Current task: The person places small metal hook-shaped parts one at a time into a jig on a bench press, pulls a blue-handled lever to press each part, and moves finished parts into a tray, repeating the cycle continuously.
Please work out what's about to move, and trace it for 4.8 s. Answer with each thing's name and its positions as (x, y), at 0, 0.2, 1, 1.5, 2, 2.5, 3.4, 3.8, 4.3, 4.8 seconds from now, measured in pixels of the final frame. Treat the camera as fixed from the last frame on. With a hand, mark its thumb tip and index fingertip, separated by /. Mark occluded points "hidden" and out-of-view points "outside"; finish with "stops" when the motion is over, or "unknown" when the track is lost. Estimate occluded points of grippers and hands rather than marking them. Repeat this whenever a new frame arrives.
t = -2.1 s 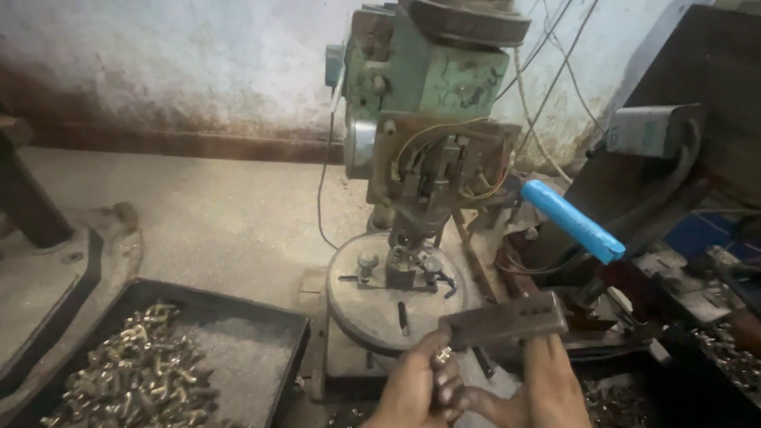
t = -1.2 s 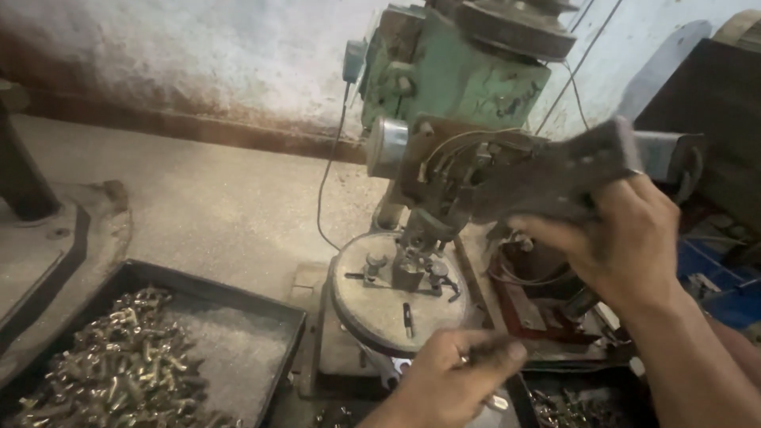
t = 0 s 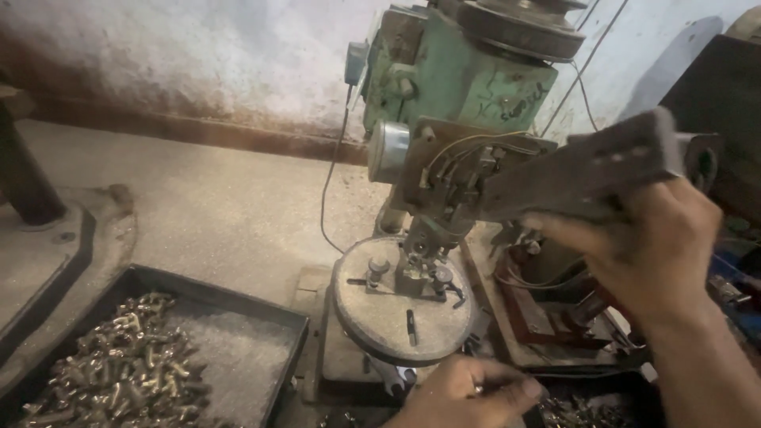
flat steel bar tool: (577, 166) (548, 172) (586, 215) (617, 187) (563, 359) outside outside stops
blue-handled press lever: (602, 246) (602, 246) (602, 246) (602, 246) (602, 246) (602, 246) (559, 231) (519, 249) (580, 266) (599, 259)
small metal hook-shaped part: (478, 389) hidden hidden hidden (405, 315) (391, 290) (422, 279) (422, 279) (422, 279) (424, 292)
left hand: (534, 388)/(530, 403) (534, 395)/(523, 419) (524, 405)/(511, 423) (527, 411)/(517, 425) (396, 337)/(408, 315) (384, 320)/(379, 300) (258, 318)/(244, 306) outside (167, 382)/(162, 369) (339, 286)/(352, 288)
right hand: (543, 211)/(584, 175) (525, 214)/(564, 187) (535, 252)/(577, 204) (534, 214)/(573, 186) (573, 405)/(556, 342) outside (531, 235)/(570, 244) (503, 239)/(525, 227) (548, 254)/(515, 255) (400, 291)/(428, 303)

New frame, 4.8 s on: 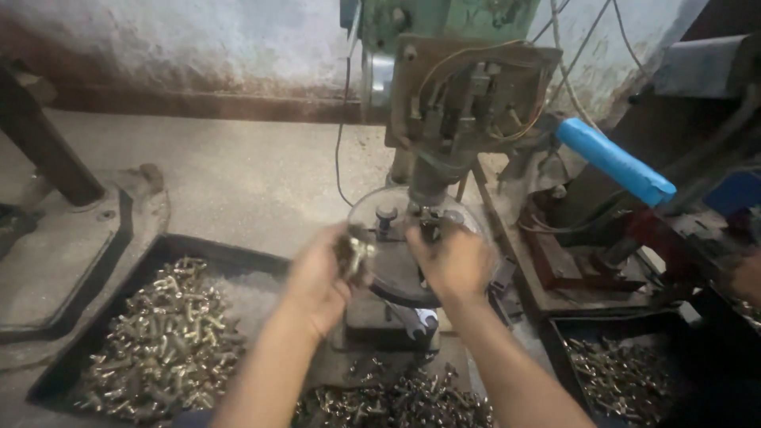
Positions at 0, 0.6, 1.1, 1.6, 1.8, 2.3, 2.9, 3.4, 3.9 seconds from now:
blue-handled press lever: (615, 160) (615, 160) (615, 160) (615, 160) (615, 160) (615, 160) (540, 180) (524, 177) (637, 137)
small metal hook-shaped part: (430, 224) (444, 265) (450, 270) hidden hidden hidden hidden hidden hidden
small metal hook-shaped part: (357, 252) (421, 262) (426, 267) (414, 283) (412, 282) (428, 215) (422, 219) (422, 219) (428, 222)
left hand: (346, 226)/(361, 229) (428, 275)/(430, 269) (431, 279)/(431, 284) (416, 293)/(405, 216) (414, 292)/(404, 221) (344, 224)/(337, 209) (209, 374)/(205, 362) (213, 380)/(208, 362) (260, 260)/(260, 253)
right hand: (410, 230)/(440, 241) (437, 292)/(436, 265) (443, 291)/(448, 285) (436, 283)/(422, 272) (431, 290)/(422, 281) (430, 221)/(461, 211) (514, 181)/(544, 186) (509, 170)/(529, 161) (416, 235)/(437, 234)

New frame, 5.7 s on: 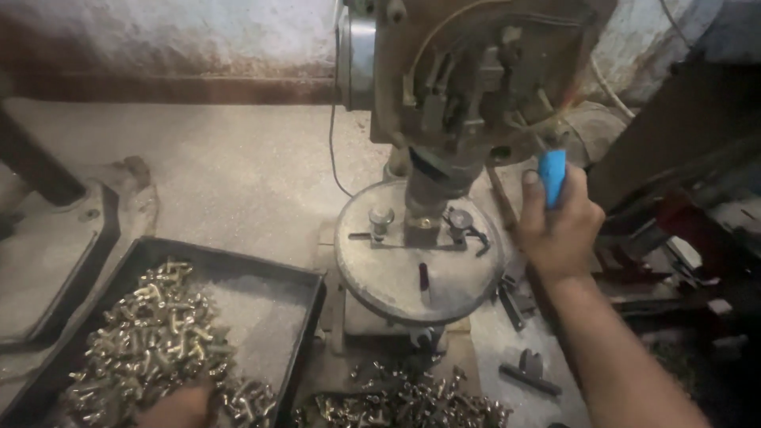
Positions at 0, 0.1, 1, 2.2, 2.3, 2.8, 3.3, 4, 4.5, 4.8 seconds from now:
blue-handled press lever: (553, 180) (561, 197) (659, 157) (567, 179) (560, 180) (557, 185) (661, 161) stops
small metal hook-shaped part: hidden hidden (425, 258) (426, 223) (426, 223) (426, 223) (426, 223) (429, 278) (483, 340) (491, 368)
small metal hook-shaped part: hidden hidden hidden hidden hidden hidden hidden hidden (243, 219) (370, 250)
right hand: (533, 174)/(550, 169) (581, 187)/(542, 190) (457, 295)/(456, 260) (540, 188)/(572, 200) (535, 183)/(560, 199) (547, 184)/(564, 185) (598, 218)/(497, 230) (430, 298)/(434, 283) (478, 363)/(484, 302) (488, 384)/(474, 327)

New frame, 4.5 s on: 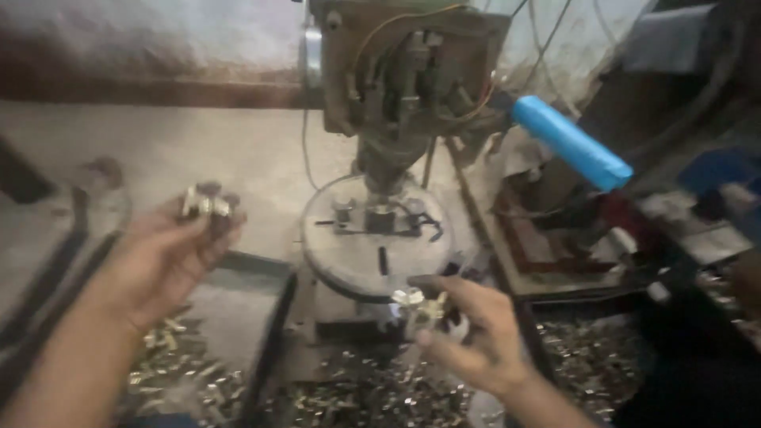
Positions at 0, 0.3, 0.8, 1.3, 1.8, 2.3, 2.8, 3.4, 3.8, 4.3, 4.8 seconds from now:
blue-handled press lever: (572, 143) (572, 143) (572, 143) (572, 143) (572, 143) (572, 143) (492, 146) (489, 171) (567, 143) stops
small metal hook-shaped part: (421, 304) (424, 325) (412, 290) (412, 284) hidden hidden hidden hidden hidden hidden hidden
small metal hook-shaped part: (207, 204) (318, 227) (314, 233) (316, 229) (376, 223) hidden hidden (367, 210) (367, 210) (377, 213) hidden
left hand: (205, 214)/(223, 199) (292, 209)/(310, 207) (299, 225)/(317, 223) (311, 237)/(322, 230) (370, 238)/(374, 230) (367, 226)/(346, 217) (185, 328)/(177, 319) (193, 337)/(195, 337) (190, 344)/(194, 340) (195, 340)/(198, 334) (198, 342)/(199, 344)
right hand: (424, 333)/(431, 280) (430, 347)/(421, 301) (428, 318)/(408, 289) (437, 315)/(409, 289) (399, 379)/(393, 340) (504, 207)/(517, 193) (440, 176)/(462, 169) (474, 175)/(492, 165) (464, 224)/(436, 234) (373, 240)/(408, 239) (421, 380)/(430, 360)

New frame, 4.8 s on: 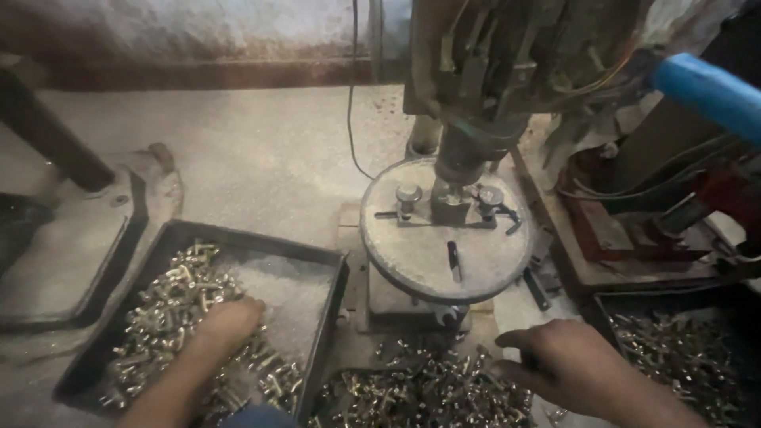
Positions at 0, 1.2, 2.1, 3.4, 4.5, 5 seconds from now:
black tray of metal parts: (212, 321) (208, 336) (228, 322) (206, 318) (214, 317) (214, 317)
left hand: (249, 313)/(249, 314) (121, 400)/(157, 382) outside outside (261, 306)/(276, 292) (417, 237)/(416, 225)
right hand: (495, 374)/(500, 350) (513, 363)/(511, 336) (479, 401)/(472, 368) (319, 314)/(323, 290) (485, 412)/(454, 370) (465, 407)/(439, 367)

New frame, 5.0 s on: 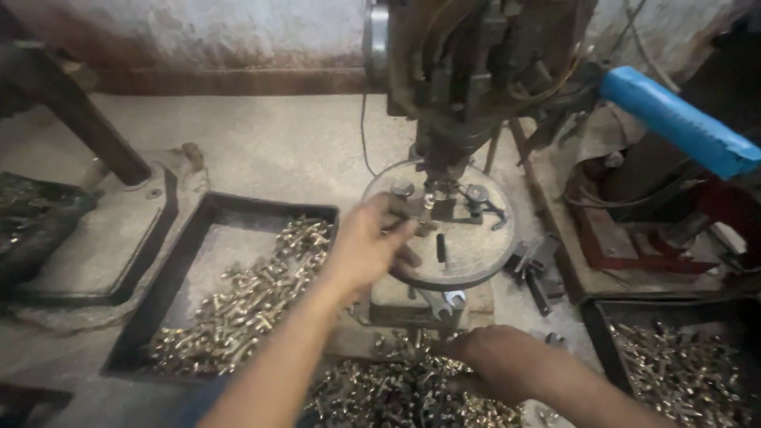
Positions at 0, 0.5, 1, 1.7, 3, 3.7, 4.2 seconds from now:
blue-handled press lever: (680, 119) (680, 119) (562, 158) (629, 156) (625, 134) (589, 154) (734, 72)
small metal hook-shaped part: (422, 222) (447, 188) (435, 198) (435, 198) hidden hidden hidden
small metal hook-shaped part: hidden hidden hidden (250, 263) (451, 199) stops
left hand: (408, 226)/(409, 216) (438, 192)/(417, 193) (243, 332)/(237, 319) (247, 267)/(247, 250) (351, 205)/(338, 196) (317, 278)/(308, 271) (321, 271)/(316, 264)
right hand: (452, 388)/(432, 352) (519, 322)/(512, 301) (542, 161)/(571, 172) (620, 174)/(610, 182) (600, 175)/(631, 181) (568, 178)/(591, 179) (448, 225)/(483, 209)

